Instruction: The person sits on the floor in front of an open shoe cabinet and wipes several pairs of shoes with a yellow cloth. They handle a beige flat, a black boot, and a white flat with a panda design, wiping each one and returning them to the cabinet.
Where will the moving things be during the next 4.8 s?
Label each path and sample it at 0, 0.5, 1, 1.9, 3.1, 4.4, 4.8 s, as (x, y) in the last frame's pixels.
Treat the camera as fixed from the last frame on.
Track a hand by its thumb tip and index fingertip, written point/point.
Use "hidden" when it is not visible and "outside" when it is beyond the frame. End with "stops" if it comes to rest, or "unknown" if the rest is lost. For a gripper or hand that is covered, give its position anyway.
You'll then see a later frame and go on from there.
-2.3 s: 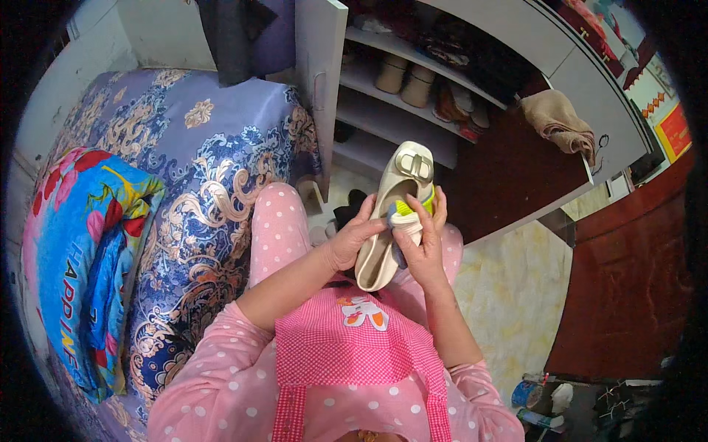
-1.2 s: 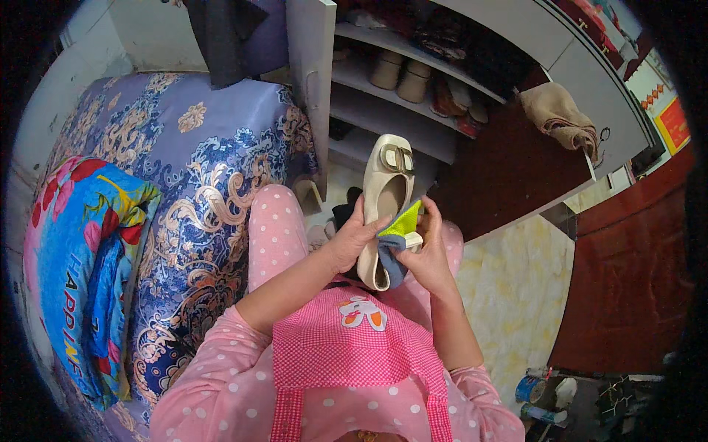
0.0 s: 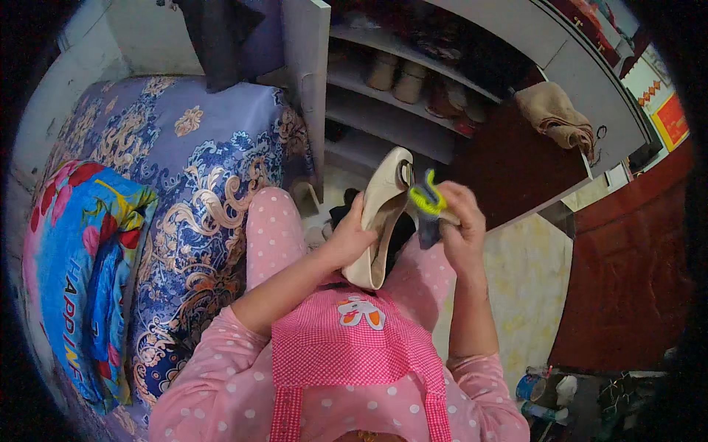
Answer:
cream buckled flat shoe: (381, 215) (374, 234) (374, 223) (383, 236) (377, 219) (367, 204) (365, 172)
yellow and gray cleaning mitt: (428, 208) (404, 185) (398, 225) (417, 172) (397, 200) (369, 266) (407, 241)
left hand: (379, 226)/(369, 187) (374, 237)/(370, 199) (375, 239)/(372, 196) (382, 254)/(386, 215) (361, 198)/(383, 205) (362, 198)/(363, 171) (351, 184)/(347, 148)
right hand: (441, 219)/(436, 190) (402, 206)/(393, 189) (410, 226)/(402, 200) (438, 194)/(425, 166) (404, 224)/(398, 201) (354, 263)/(346, 250) (409, 233)/(402, 219)

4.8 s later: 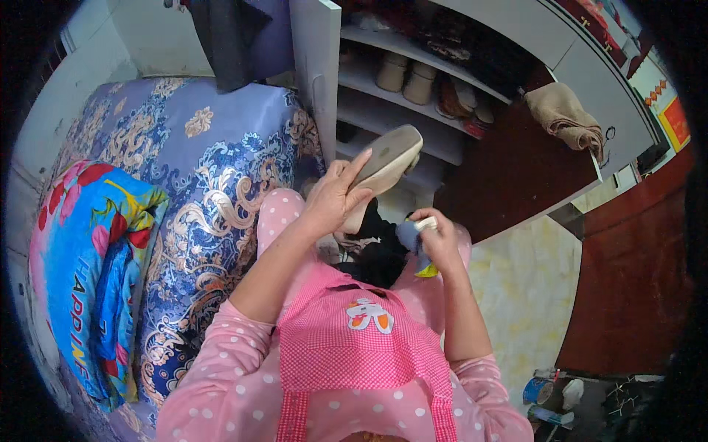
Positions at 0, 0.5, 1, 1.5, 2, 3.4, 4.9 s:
cream buckled flat shoe: (377, 173) (375, 159) (384, 111) (353, 62) stops
yellow and gray cleaning mitt: (418, 243) (393, 251) (394, 172) (363, 96) (368, 100) (414, 164) (385, 233)
black ankle boot: (372, 224) (372, 224) (372, 224) (372, 224) (372, 224) (370, 217) (370, 187)
left hand: (363, 185)/(359, 149) (358, 152)/(373, 157) (353, 144)/(373, 149) (353, 149)/(373, 161) (352, 147)/(370, 157) (362, 200)/(356, 198) (371, 222)/(369, 224)
right hand: (421, 235)/(413, 221) (376, 239)/(387, 209) (384, 151)/(388, 141) (350, 67)/(359, 61) (347, 76)/(357, 63) (419, 155)/(421, 149) (375, 219)/(399, 199)

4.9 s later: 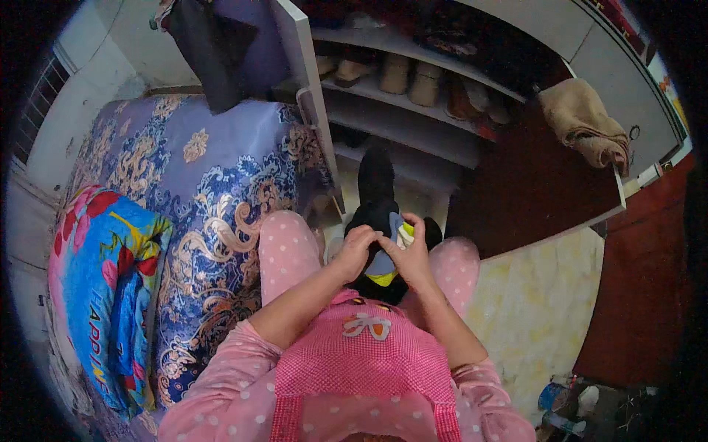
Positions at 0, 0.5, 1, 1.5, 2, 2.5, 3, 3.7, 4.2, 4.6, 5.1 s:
yellow and gray cleaning mitt: (389, 252) (380, 280) (365, 283) (374, 282) (359, 269) (406, 205) (424, 199) (420, 207) (327, 267) (459, 201) (459, 191)
black ankle boot: (375, 201) (370, 236) (354, 244) (349, 236) (366, 238) (366, 256) (364, 259) (366, 264) (378, 264) (369, 263) (368, 262)
left hand: (376, 238)/(373, 242) (365, 269)/(368, 264) (381, 274)/(384, 269) (378, 259)/(387, 243) (376, 276)/(385, 257) (392, 275)/(403, 255) (396, 275)/(408, 253) (391, 277)/(403, 253) (389, 279)/(402, 254) (386, 278)/(399, 252) (378, 280)/(391, 252)
right hand: (378, 238)/(404, 214) (373, 277)/(382, 255) (358, 287)/(365, 268) (362, 287)/(378, 255) (363, 287)/(361, 258) (419, 225)/(417, 192) (440, 210)/(430, 182) (431, 211)/(422, 191) (336, 271)/(323, 258) (465, 209)/(460, 189) (462, 197)/(457, 180)

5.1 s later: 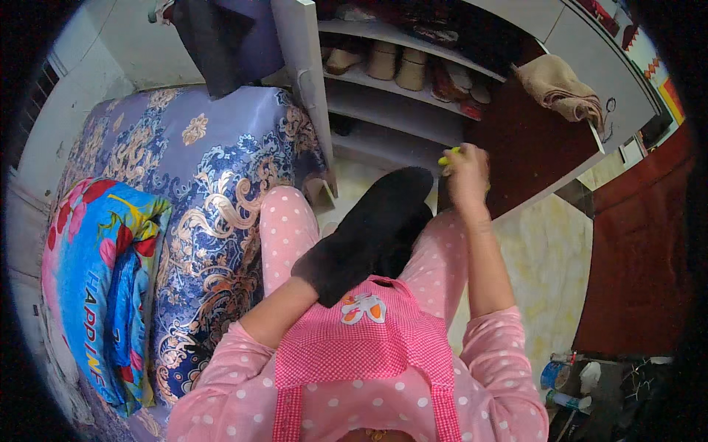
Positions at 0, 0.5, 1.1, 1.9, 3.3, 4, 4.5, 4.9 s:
yellow and gray cleaning mitt: (449, 159) (427, 171) (397, 260) (392, 254) (421, 262) stops
black ankle boot: (367, 233) (363, 235) (369, 229) (334, 211) (369, 155) (385, 119) (395, 108) (395, 101)
left hand: (379, 246)/(390, 218) (373, 248)/(385, 220) (386, 251)/(400, 224) (354, 242)/(357, 232) (391, 201)/(387, 189) (389, 153)/(365, 124) (386, 141)/(366, 125) (387, 145)/(378, 133)
right hand: (453, 168)/(447, 152) (430, 181)/(424, 165) (436, 235)/(437, 219) (398, 250)/(402, 233) (403, 184)/(384, 179) (410, 160)/(396, 148) (424, 133)/(413, 122) (427, 127)/(416, 120)

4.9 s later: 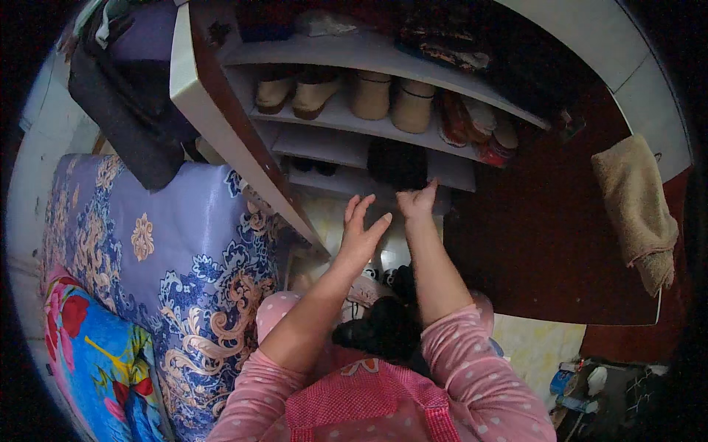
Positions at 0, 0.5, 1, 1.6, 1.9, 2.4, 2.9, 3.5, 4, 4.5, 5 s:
yellow and gray cleaning mitt: (434, 358) (434, 358) (434, 358) (434, 358) (434, 358) (434, 358) (434, 358) (434, 358) (434, 358) (463, 339) (468, 235)
black ankle boot: (397, 162) (399, 151) (420, 155) stops
black ankle boot: (402, 283) (402, 283) (402, 283) (412, 274) (414, 270) (382, 277) outside outside (400, 438) (393, 423) (385, 403)
left hand: (387, 217)/(373, 194) (388, 221)/(373, 199) (386, 222)/(374, 202) (377, 217)/(369, 200) (371, 218)/(365, 203) (352, 219)/(339, 216) (394, 312)/(409, 293) (402, 329)/(401, 281) (397, 359)/(392, 300) (395, 362)/(385, 304) (374, 344)/(384, 303)
right hand: (432, 169)/(417, 156) (395, 151)/(425, 156) (408, 156)/(428, 155) (421, 270)/(426, 263) (405, 282)/(411, 276) (426, 234)/(414, 221) (419, 329)/(411, 297) (434, 351)/(450, 328) (416, 363)/(425, 348) (475, 343)/(485, 335) (458, 265)/(455, 256)

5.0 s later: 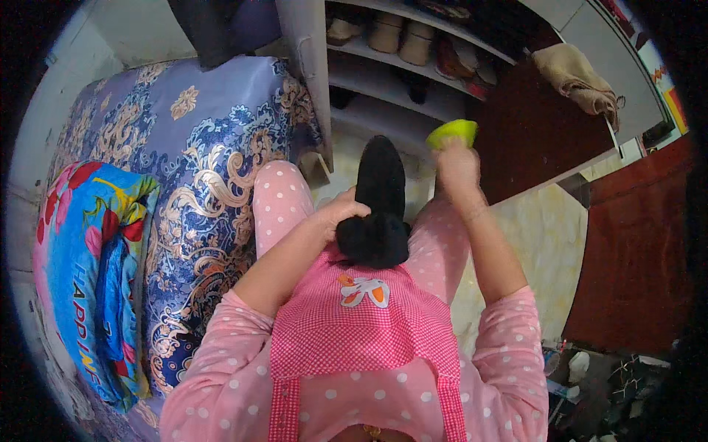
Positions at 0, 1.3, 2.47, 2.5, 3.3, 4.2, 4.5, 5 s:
yellow and gray cleaning mitt: (452, 136) (464, 215) (440, 246) stops
black ankle boot: (376, 207) (373, 209) (392, 166) (390, 162) (417, 113) (433, 92) (435, 83) (447, 82)
left hand: (366, 216)/(378, 189) (360, 215)/(371, 195) (373, 183)/(378, 170) (376, 180)/(379, 166) (383, 150)/(377, 141) (388, 140)/(377, 130) (395, 146)/(386, 124) (403, 170)/(401, 138)
right hand: (444, 162)/(442, 156) (486, 209)/(470, 172) (392, 246)/(421, 183) (384, 246)/(415, 180) (384, 188)/(408, 162) (435, 135)/(460, 128) (442, 121)/(467, 117) (449, 105)/(470, 109)

